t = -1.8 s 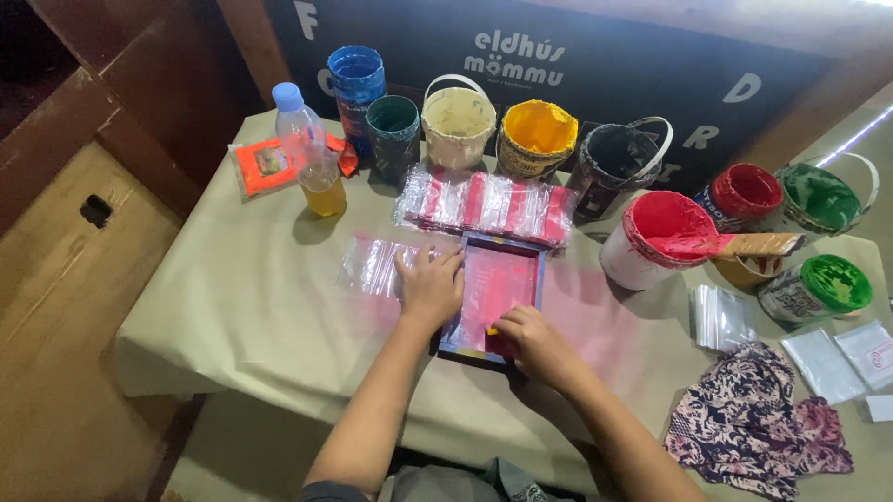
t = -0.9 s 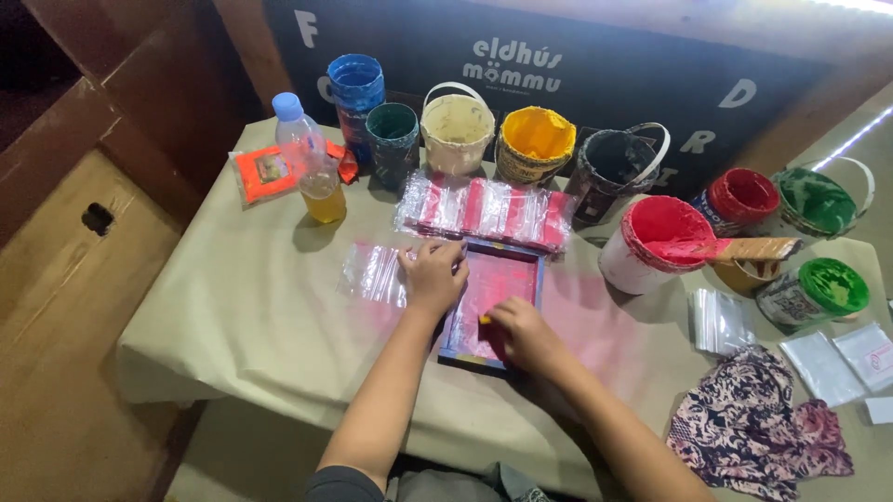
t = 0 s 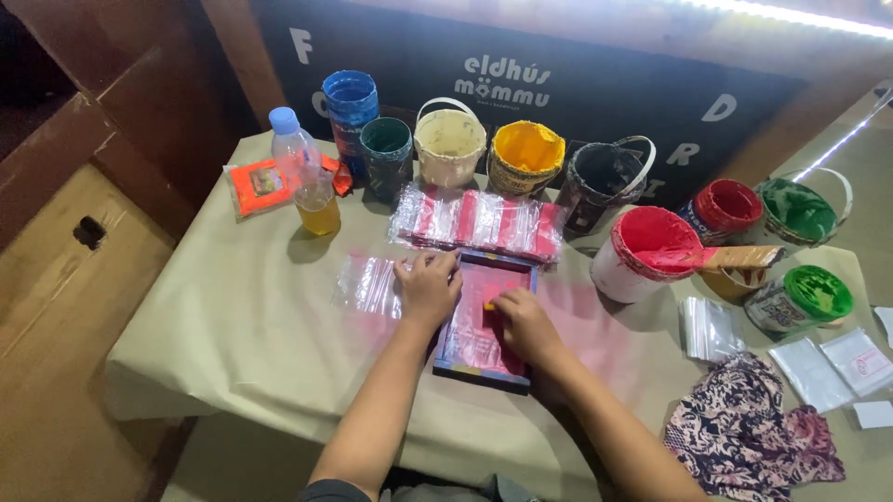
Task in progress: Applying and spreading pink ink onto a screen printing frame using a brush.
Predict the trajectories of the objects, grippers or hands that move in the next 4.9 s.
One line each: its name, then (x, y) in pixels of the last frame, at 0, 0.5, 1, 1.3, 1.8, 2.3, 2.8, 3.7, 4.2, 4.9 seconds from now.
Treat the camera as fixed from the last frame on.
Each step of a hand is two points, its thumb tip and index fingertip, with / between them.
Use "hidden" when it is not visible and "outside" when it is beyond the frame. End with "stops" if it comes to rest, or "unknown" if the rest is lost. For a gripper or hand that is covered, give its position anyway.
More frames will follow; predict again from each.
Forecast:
small yellow squeegee: (490, 307) (496, 353) (506, 302) (499, 353) (493, 299) (486, 351) (505, 285) (495, 321) (488, 312) (480, 302)
right hand: (501, 313)/(489, 306) (510, 360)/(496, 352) (514, 306)/(506, 303) (509, 362)/(500, 352) (503, 305)/(496, 297) (490, 360)/(488, 353) (511, 288)/(505, 286) (506, 326)/(498, 321) (501, 320)/(489, 315) (487, 308)/(478, 303)

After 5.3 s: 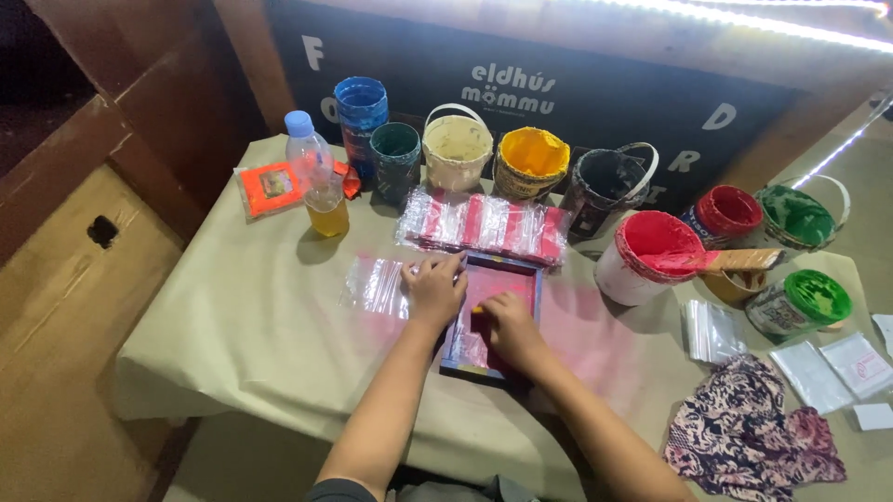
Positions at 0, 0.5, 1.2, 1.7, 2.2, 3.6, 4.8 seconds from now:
small yellow squeegee: (479, 311) (480, 353) (482, 320) (489, 346) (503, 286) (516, 293) (503, 291)
right hand: (489, 318)/(477, 311) (489, 360)/(477, 354) (495, 326)/(482, 319) (496, 354)/(489, 349) (507, 289)/(501, 287) (524, 295)/(518, 293) (510, 295)/(504, 289)

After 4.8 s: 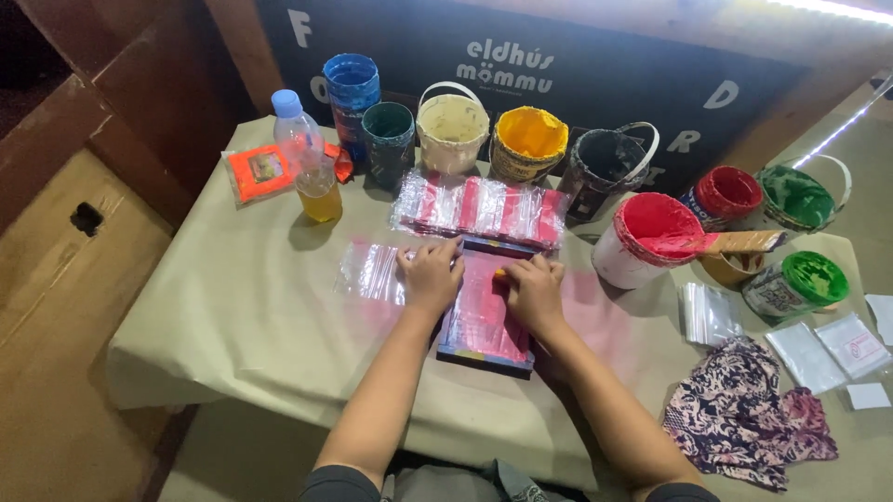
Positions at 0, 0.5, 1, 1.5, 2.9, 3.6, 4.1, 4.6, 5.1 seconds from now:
small yellow squeegee: (501, 275) (494, 340) (489, 268) (488, 334) (486, 338) (485, 304) (491, 327) (488, 301) (510, 277)
right hand: (508, 279)/(501, 274) (505, 349)/(495, 340) (499, 273)/(492, 268) (502, 344)/(490, 333) (496, 347)/(489, 339) (494, 312)/(486, 303) (502, 333)/(495, 331) (495, 311)/(489, 303) (518, 289)/(509, 285)

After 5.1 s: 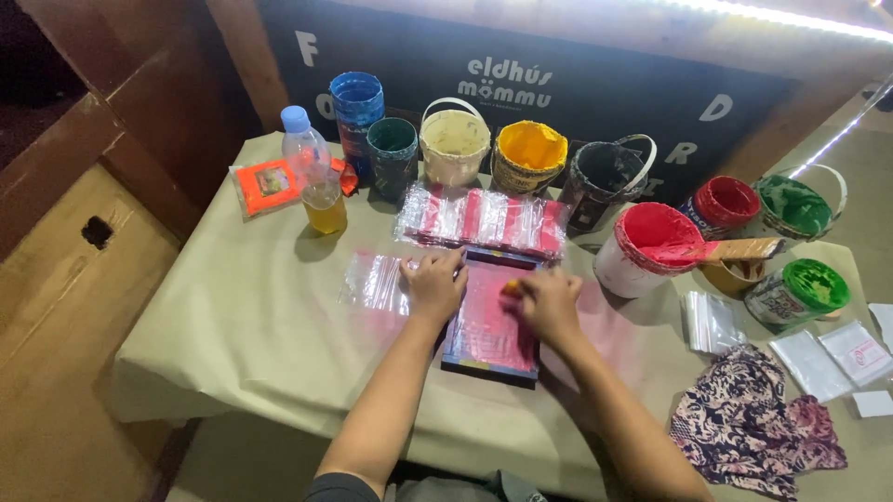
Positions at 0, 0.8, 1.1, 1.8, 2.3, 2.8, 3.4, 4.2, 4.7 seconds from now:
small yellow squeegee: (512, 287) (505, 317) (500, 275) (498, 330) (491, 296) (495, 327) (484, 303) (498, 282) (495, 343)
right hand: (520, 300)/(511, 296) (513, 324)/(507, 324) (508, 280)/(501, 275) (508, 339)/(502, 334) (500, 300)/(491, 296) (503, 333)/(498, 332) (492, 310)/(484, 305) (504, 285)/(500, 282) (508, 353)/(497, 344)

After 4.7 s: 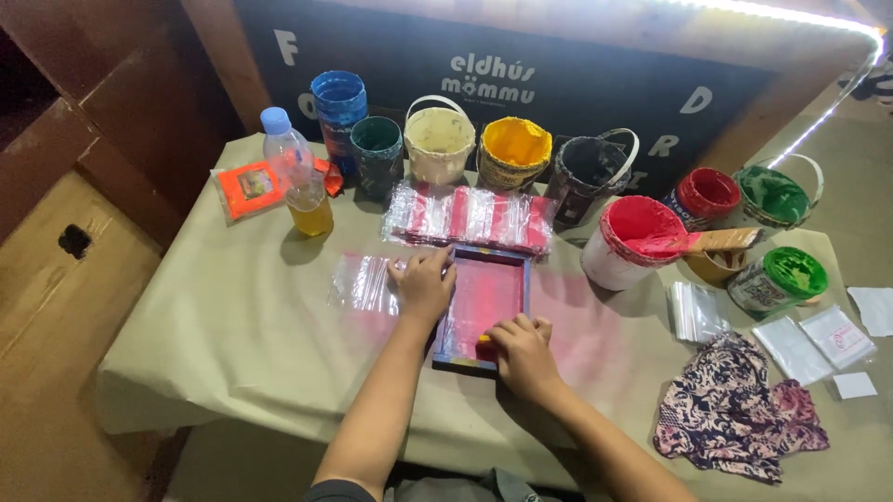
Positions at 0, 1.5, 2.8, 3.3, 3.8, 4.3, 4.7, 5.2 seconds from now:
small yellow squeegee: (486, 340) (503, 279) (479, 334) (501, 268) (492, 342) (485, 271) (481, 321) (509, 288)
right hand: (498, 350)/(488, 341) (513, 284)/(505, 278) (492, 342)/(480, 334) (508, 270)/(504, 267) (504, 354)/(495, 344) (491, 274)/(487, 270) (492, 328)/(484, 321) (516, 293)/(514, 291)

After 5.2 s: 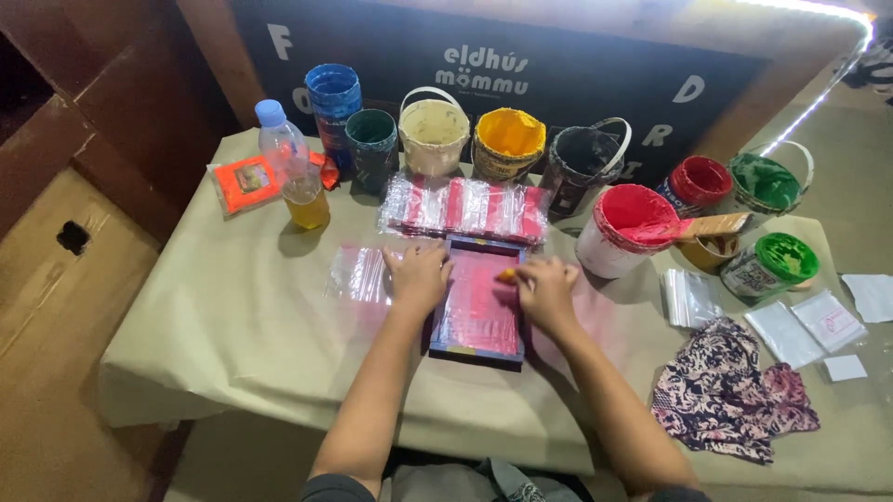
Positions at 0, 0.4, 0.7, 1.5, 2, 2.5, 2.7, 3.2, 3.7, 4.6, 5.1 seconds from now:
small yellow squeegee: (507, 276) (502, 257) (504, 263) (496, 331) (478, 329) (479, 285) (477, 316) (500, 269) (498, 270) (492, 265) (487, 326)
left hand: (452, 262)/(447, 258) (477, 363)/(449, 275) (480, 364)/(446, 276) (480, 365)/(444, 285) (477, 366)/(445, 282) (479, 367)/(445, 283) (478, 365)/(446, 284) (449, 292)/(446, 282) (447, 278)/(455, 253) (447, 277)/(451, 260) (448, 277)/(435, 258)
right hand: (513, 280)/(511, 279) (508, 257)/(506, 254) (509, 265)/(504, 263) (500, 339)/(500, 337) (482, 335)/(481, 331) (479, 292)/(478, 285) (484, 324)/(477, 316) (506, 275)/(504, 272) (507, 273)/(500, 270) (499, 269)/(495, 264) (500, 334)/(491, 327)

